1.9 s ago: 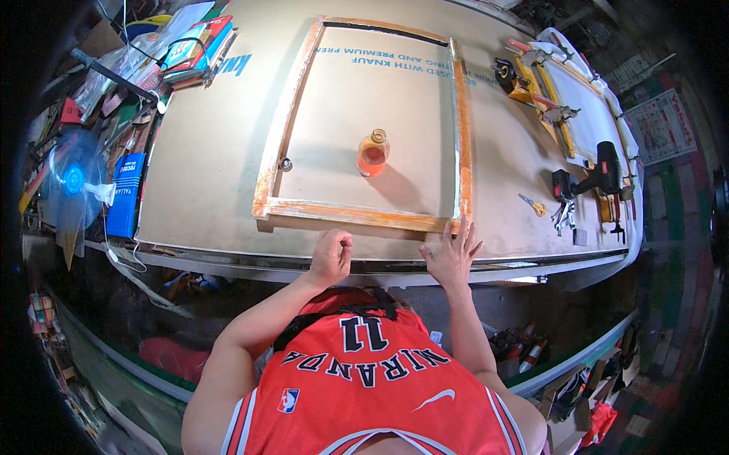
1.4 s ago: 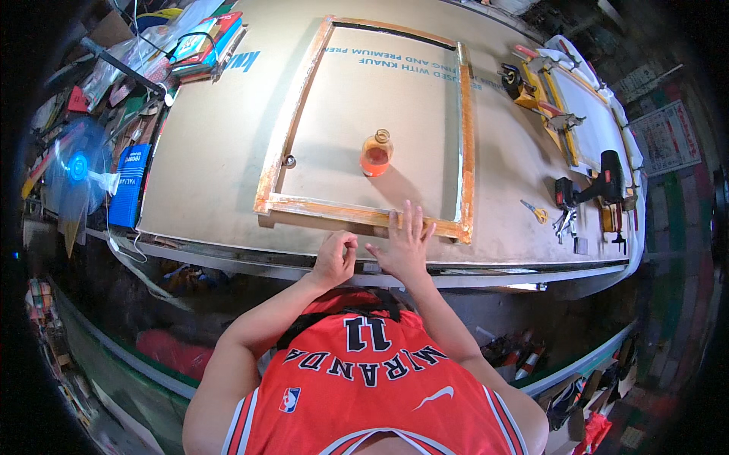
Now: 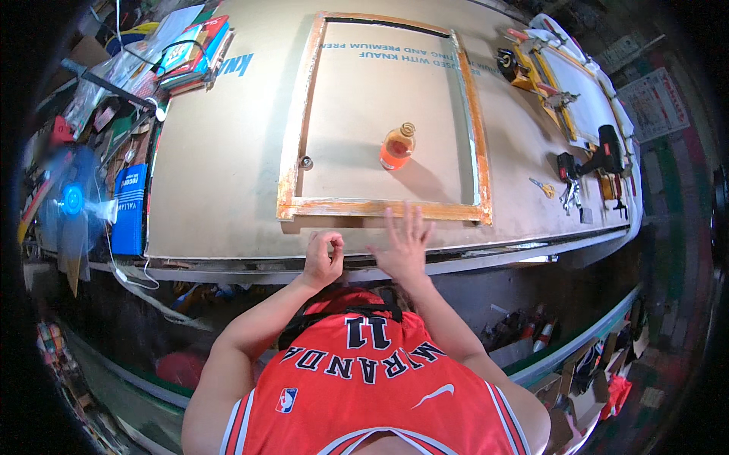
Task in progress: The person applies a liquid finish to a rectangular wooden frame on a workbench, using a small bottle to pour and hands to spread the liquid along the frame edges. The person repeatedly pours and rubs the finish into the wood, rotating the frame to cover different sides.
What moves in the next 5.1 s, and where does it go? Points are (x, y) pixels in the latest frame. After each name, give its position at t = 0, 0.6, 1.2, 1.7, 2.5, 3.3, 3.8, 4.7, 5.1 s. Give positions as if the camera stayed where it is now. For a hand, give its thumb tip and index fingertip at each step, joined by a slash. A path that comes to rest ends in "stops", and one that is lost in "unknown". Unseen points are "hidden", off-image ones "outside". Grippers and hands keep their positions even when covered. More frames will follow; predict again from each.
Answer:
left hand: (338, 246)/(339, 240) (381, 243)/(385, 237) (359, 244)/(362, 237) (329, 247)/(330, 239) (348, 243)/(348, 235) (354, 242)/(353, 234) (326, 244)/(324, 234) (296, 241)/(283, 223) (304, 224)/(276, 205)
right hand: (369, 246)/(388, 209) (427, 241)/(455, 221) (369, 241)/(394, 211) (382, 233)/(408, 205) (351, 251)/(361, 217) (368, 231)/(383, 198) (335, 236)/(353, 202) (378, 235)/(402, 210) (331, 244)/(351, 212)

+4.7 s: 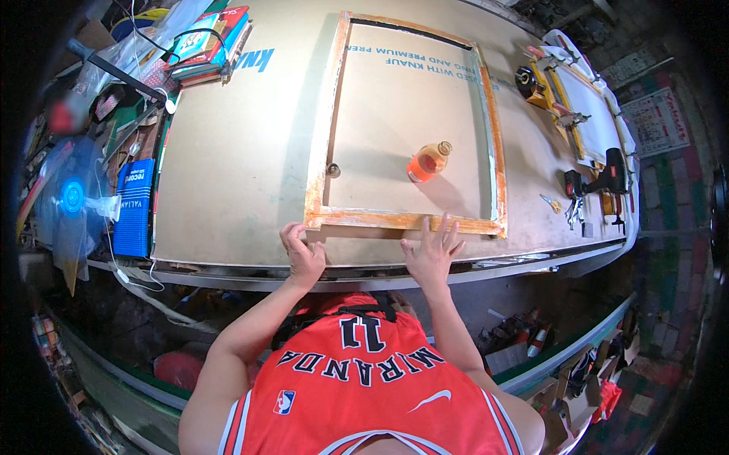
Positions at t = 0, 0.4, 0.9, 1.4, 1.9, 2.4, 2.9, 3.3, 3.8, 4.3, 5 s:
left hand: (317, 243)/(306, 225) (325, 226)/(297, 205) stops
right hand: (400, 240)/(424, 217) (354, 248)/(376, 216) (351, 249)/(374, 217) (370, 230)/(400, 206) (380, 228)/(408, 206) (370, 228)/(396, 203) (359, 239)/(380, 209) (371, 238)/(395, 210) (345, 239)/(366, 206) (340, 243)/(355, 210) (329, 241)/(340, 207)

